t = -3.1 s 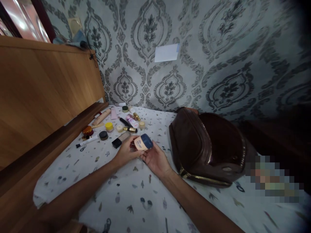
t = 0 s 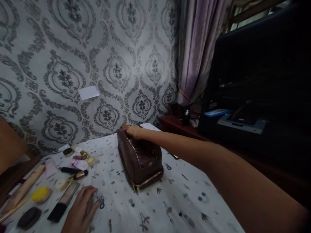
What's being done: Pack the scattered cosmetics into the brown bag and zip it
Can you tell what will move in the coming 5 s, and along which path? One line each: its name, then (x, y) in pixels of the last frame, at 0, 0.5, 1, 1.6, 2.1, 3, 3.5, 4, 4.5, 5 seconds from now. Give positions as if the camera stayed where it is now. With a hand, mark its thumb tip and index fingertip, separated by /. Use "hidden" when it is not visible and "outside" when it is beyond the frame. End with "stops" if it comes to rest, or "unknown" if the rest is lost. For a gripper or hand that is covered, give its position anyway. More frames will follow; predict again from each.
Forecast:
cream jar with blue lid: hidden hidden (134, 135) (124, 139) hidden hidden hidden hidden hidden hidden
red jar with gold lid: outside outside outside outside outside outside outside outside (21, 202) (74, 191)
left hand: (95, 201)/(97, 191) (96, 201)/(98, 192) (96, 202)/(98, 192) (95, 201)/(98, 193) (75, 193)/(81, 189) (54, 189)/(56, 181) (44, 187)/(42, 186) outside (7, 210)/(13, 196) (62, 205)/(67, 184)

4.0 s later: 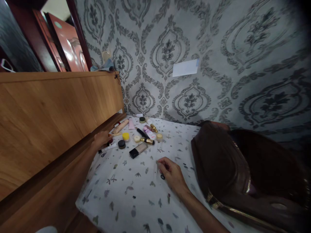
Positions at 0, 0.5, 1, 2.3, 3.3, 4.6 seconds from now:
red jar with gold lid: (109, 140) (120, 135) (146, 150) (153, 157) (154, 159) (157, 158)
left hand: (113, 136)/(109, 136) (119, 135)/(120, 130) (144, 155)/(147, 144) (150, 159)/(153, 150) (149, 158)/(152, 150) (149, 159)/(154, 152)
right hand: (159, 163)/(157, 165) (158, 163)/(157, 165) (155, 164)/(155, 154) (152, 167)/(157, 154) (151, 167)/(155, 153) (154, 166)/(162, 155)

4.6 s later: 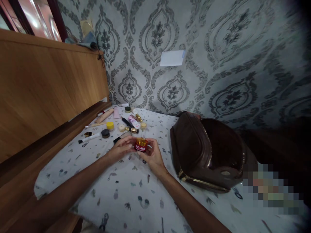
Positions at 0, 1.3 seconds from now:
red jar with gold lid: (141, 144) (151, 141)
right hand: (137, 151)/(145, 141) (146, 149)/(149, 132)

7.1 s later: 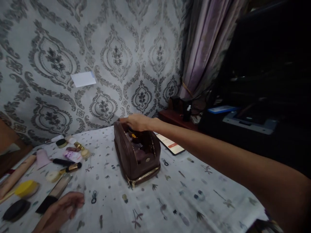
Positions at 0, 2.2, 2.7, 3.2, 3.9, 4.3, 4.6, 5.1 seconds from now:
black mascara tube: (63, 162) (63, 162) (63, 162) (63, 162) (63, 162) (63, 162) (60, 162) (85, 131)
left hand: (75, 198)/(82, 197) (73, 202)/(82, 196) (72, 206)/(80, 200) (73, 206)/(80, 200) (64, 188)/(71, 185) unknown

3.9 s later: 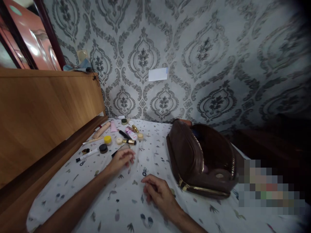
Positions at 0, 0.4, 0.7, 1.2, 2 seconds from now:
black mascara tube: (125, 135) (125, 135) (124, 134) (157, 119) (214, 126)
right hand: (144, 184)/(141, 184) (145, 185)/(142, 185) (145, 187)/(142, 185) (147, 190)/(140, 187) (150, 192)/(142, 185)

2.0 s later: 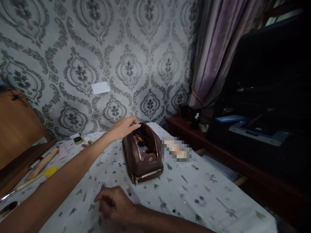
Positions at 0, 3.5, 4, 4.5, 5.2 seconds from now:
black mascara tube: (138, 124) (147, 117) (142, 123) (140, 125) (139, 125)
right hand: (102, 206)/(92, 204) (145, 121)/(147, 121) (142, 126)/(144, 125) (141, 131)/(143, 128) (141, 129)/(141, 128)

